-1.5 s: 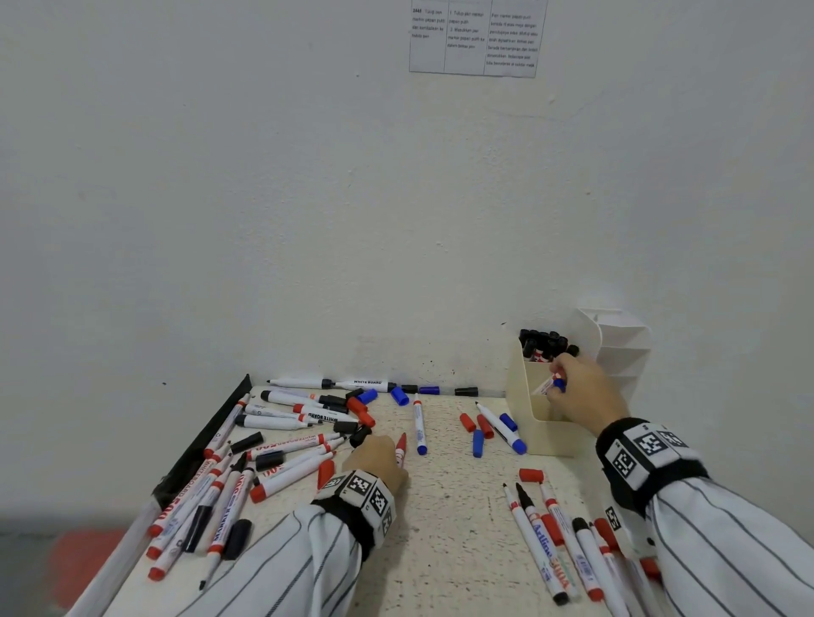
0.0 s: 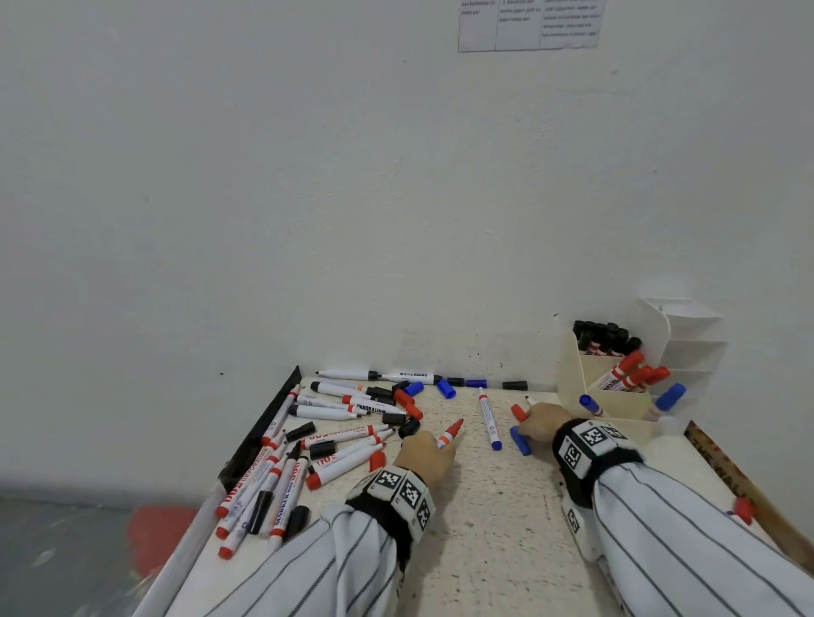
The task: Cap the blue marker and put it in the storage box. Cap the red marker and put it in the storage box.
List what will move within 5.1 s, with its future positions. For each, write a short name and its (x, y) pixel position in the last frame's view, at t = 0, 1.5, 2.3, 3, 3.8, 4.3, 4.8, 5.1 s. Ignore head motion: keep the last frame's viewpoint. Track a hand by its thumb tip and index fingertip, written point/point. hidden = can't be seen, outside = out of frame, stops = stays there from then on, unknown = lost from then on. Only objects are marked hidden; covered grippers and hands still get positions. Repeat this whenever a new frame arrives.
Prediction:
red marker: (446, 438) (459, 445) (490, 449) (553, 438) (637, 363) (612, 373) (602, 379) hidden
slim red cap: hidden (501, 417) (512, 438) (567, 396) (674, 332) (626, 356) (612, 367) hidden
slim black marker with red print: (599, 547) (599, 547) (599, 547) (599, 547) (550, 515) (498, 478) (480, 474) (457, 491)
left hand: (447, 440)/(434, 450) (454, 450)/(454, 438) (489, 448)/(492, 445) (556, 447)/(553, 429) (546, 470)/(536, 473) (496, 442)/(492, 440) (477, 437)/(471, 432) (456, 438)/(454, 451)
right hand: (522, 434)/(530, 433) (499, 415)/(499, 398) (516, 407)/(517, 431) (551, 382)/(553, 395) (671, 322)/(665, 321) (626, 350)/(624, 341) (619, 368)/(607, 371) (596, 346)/(587, 339)

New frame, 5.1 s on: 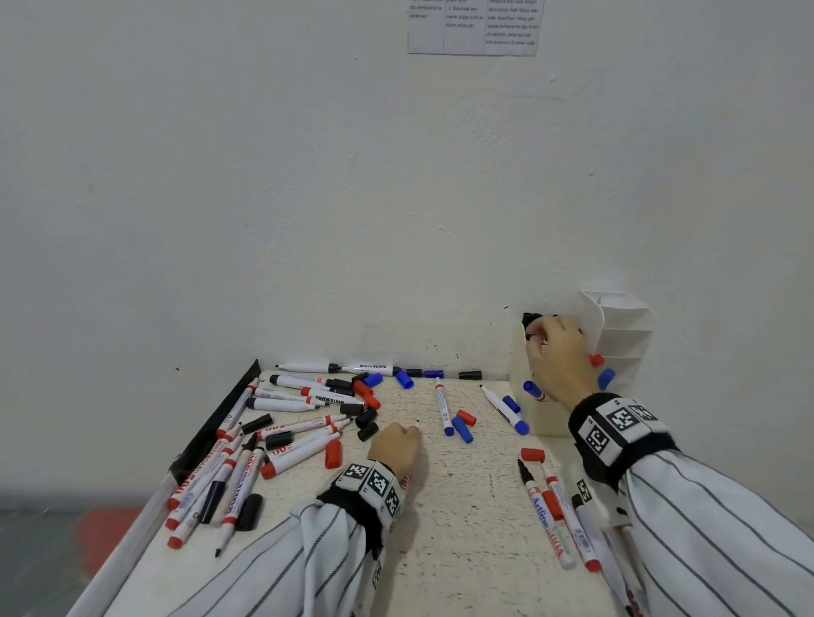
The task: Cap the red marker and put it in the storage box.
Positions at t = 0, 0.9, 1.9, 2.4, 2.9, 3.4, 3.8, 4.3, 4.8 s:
slim black marker with red print: (407, 473) (333, 438) (359, 448) (373, 439) (388, 411) (544, 315) (530, 322) hidden hidden
small black cap: hidden hidden (380, 429) (394, 420) (404, 394) (571, 290) (549, 298) hidden hidden
slim black marker with red print: hidden hidden hidden hidden hidden (339, 424) (337, 424) (321, 371) (341, 433)
left hand: (409, 424)/(408, 437) (338, 437)/(339, 440) (366, 440)/(367, 430) (377, 433)/(381, 449) (394, 406)/(403, 420) (328, 421)/(322, 425) (337, 422)/(324, 432) (314, 377)/(315, 374) (335, 406)/(337, 412)
right hand: (536, 335)/(528, 328) (379, 437)/(378, 433) (377, 410)/(381, 426) (390, 399)/(394, 427) (398, 377)/(402, 395) (567, 289)/(563, 284) (547, 298)/(545, 292) (533, 329)/(531, 327) (529, 336)/(529, 333)

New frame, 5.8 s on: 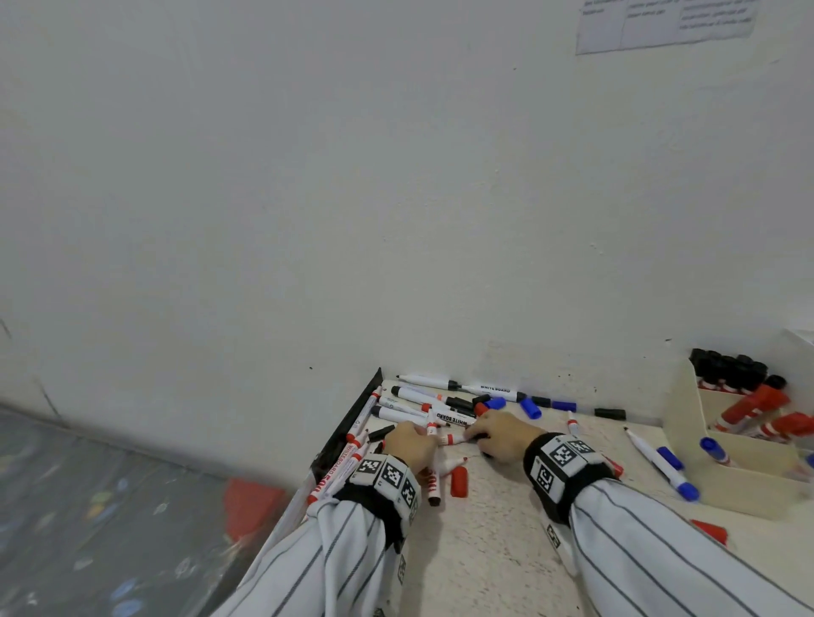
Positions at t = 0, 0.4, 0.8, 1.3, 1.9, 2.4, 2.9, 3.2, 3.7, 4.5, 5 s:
slim black marker with red print: (432, 466) (434, 477) (436, 478) (447, 474) (444, 455) (451, 416) (498, 421) (515, 438) (531, 458) (533, 485) (718, 365)
small black cap: hidden hidden hidden hidden hidden (501, 370) (524, 388) (546, 404) (557, 445) (560, 436) (761, 331)
wide black cap: hidden (485, 435) (497, 431) (505, 442) stops
left hand: (439, 435)/(434, 438) (434, 439)/(435, 453) (436, 443)/(437, 449) (451, 440)/(444, 438) (446, 421)/(442, 423) (452, 416)/(453, 422) (490, 426)/(488, 419) (506, 442)/(508, 436) (540, 463)/(533, 449) (553, 444)/(563, 474) (467, 455)/(444, 455)
right hand: (476, 440)/(459, 435) (487, 441)/(472, 426) (499, 432)/(493, 427) (507, 416)/(502, 407) (475, 400)/(469, 394) (493, 367)/(494, 364) (521, 383)/(519, 372) (547, 406)/(540, 391) (553, 419)/(567, 453) (550, 411)/(562, 440) (755, 327)/(746, 322)

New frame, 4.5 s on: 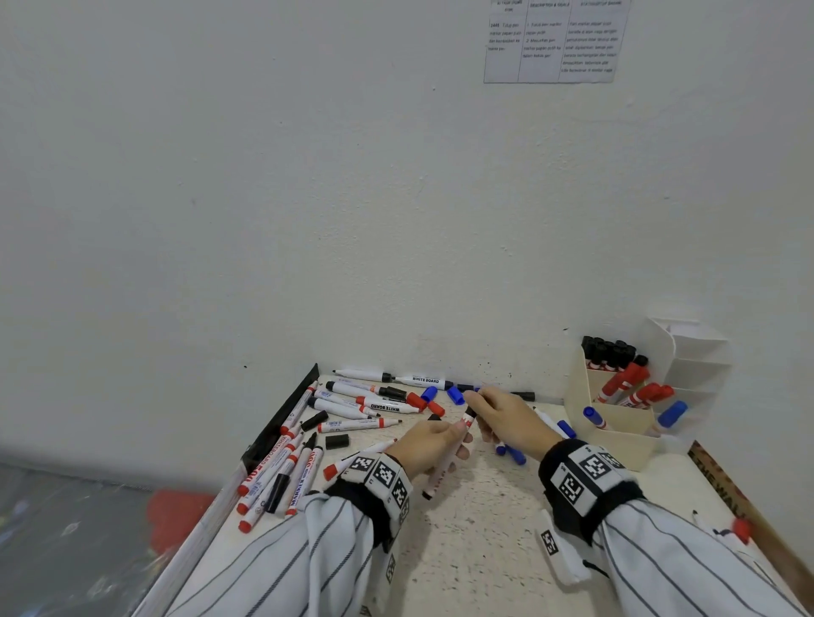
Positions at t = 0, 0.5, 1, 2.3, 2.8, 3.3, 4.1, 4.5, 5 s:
slim black marker with red print: (449, 455) (593, 346) (610, 344) (592, 348) (592, 350) (594, 347) (617, 316) (628, 319) (625, 316)
small black cap: (472, 411) (622, 317) (634, 320) (600, 321) (600, 325) (604, 320) (638, 293) (645, 295) (648, 294)
thick red whiteboard marker: (354, 462) (387, 443) (412, 399) (457, 432) (464, 431) (466, 433) (486, 442) stops
left hand: (465, 418)/(474, 444) (395, 438)/(376, 440) (405, 410)/(399, 401) (459, 421)/(450, 416) (464, 421)/(456, 414) (469, 424)/(459, 418) (484, 432)/(476, 425) stops
right hand: (464, 390)/(473, 415) (617, 314)/(613, 311) (632, 319)/(622, 316) (600, 327)/(604, 315) (600, 328)/(601, 320) (600, 321)/(602, 314) (643, 297)/(627, 289) (651, 301)/(633, 293) (650, 299)/(635, 291)

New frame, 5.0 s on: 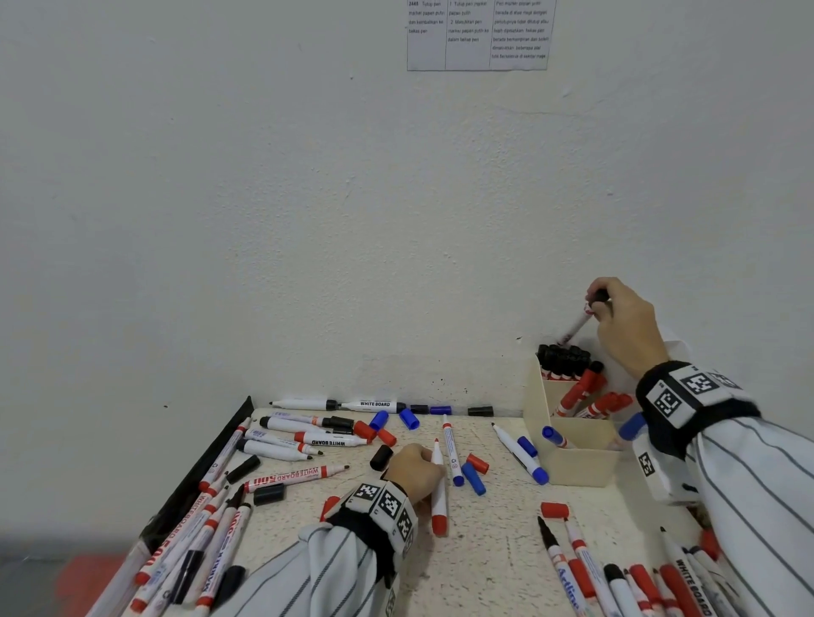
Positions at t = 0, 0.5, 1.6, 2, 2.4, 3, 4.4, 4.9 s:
slim black marker with red print: (577, 323) (571, 324) (609, 327) (591, 353) hidden hidden hidden hidden
small black cap: (599, 298) (595, 296) (615, 297) (596, 328) (579, 353) hidden hidden hidden
thick red whiteboard marker: (438, 490) (439, 489) (440, 490) (438, 488) (427, 486) (430, 468) (471, 525) (470, 525)
left hand: (441, 463)/(433, 454) (443, 463)/(435, 455) (446, 463)/(437, 453) (442, 461)/(434, 452) (432, 459)/(422, 451) (422, 460)/(429, 477) (473, 523)/(471, 547) (473, 526)/(470, 541)
right hand: (602, 303)/(586, 295) (600, 300)/(585, 290) (622, 305)/(607, 290) (599, 331)/(598, 315) (580, 355)/(584, 361) (507, 373)/(497, 374) (677, 595)/(664, 560) (659, 555)/(652, 549)

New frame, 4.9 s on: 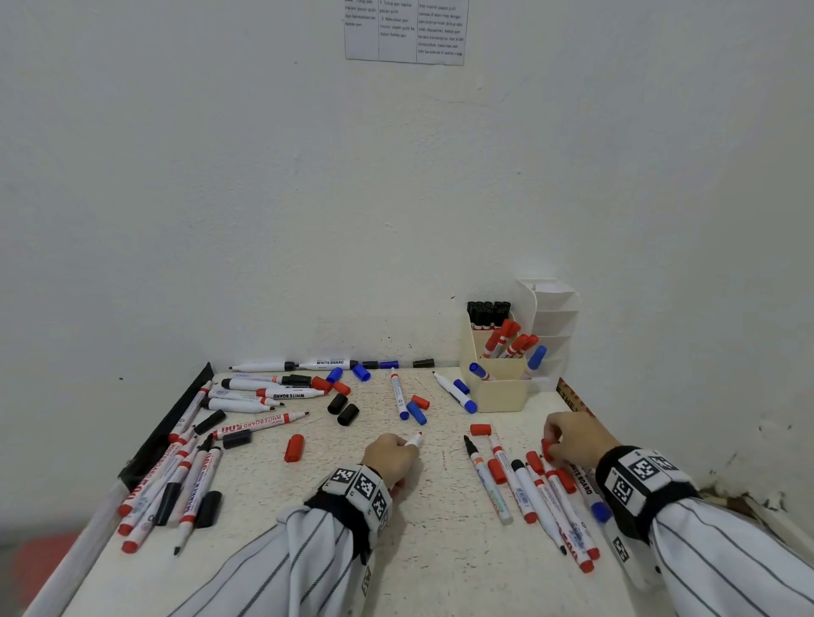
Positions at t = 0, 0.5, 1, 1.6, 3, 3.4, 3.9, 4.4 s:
thick red whiteboard marker: (412, 443) (394, 443) (360, 440) (259, 437) (345, 438) (362, 433) (372, 426) (368, 424)
wide red cap: (548, 449) (534, 422) (533, 408) (532, 392) stops
wide red cap: (294, 448) (294, 448) (294, 448) (297, 449) (374, 411) (388, 419) (398, 412) (398, 409)
left hand: (414, 443)/(413, 455) (392, 444)/(394, 459) (361, 440)/(360, 455) (257, 437)/(263, 454) (354, 450)/(348, 425) (370, 429)/(371, 419) (380, 429)/(378, 411) (375, 424)/(371, 407)
right hand: (552, 448)/(548, 444) (530, 425)/(528, 428) (506, 429)/(493, 425) (299, 453)/(283, 436) (366, 417)/(362, 399) (378, 397)/(384, 419) (398, 409)/(386, 404) (396, 404)/(392, 390)

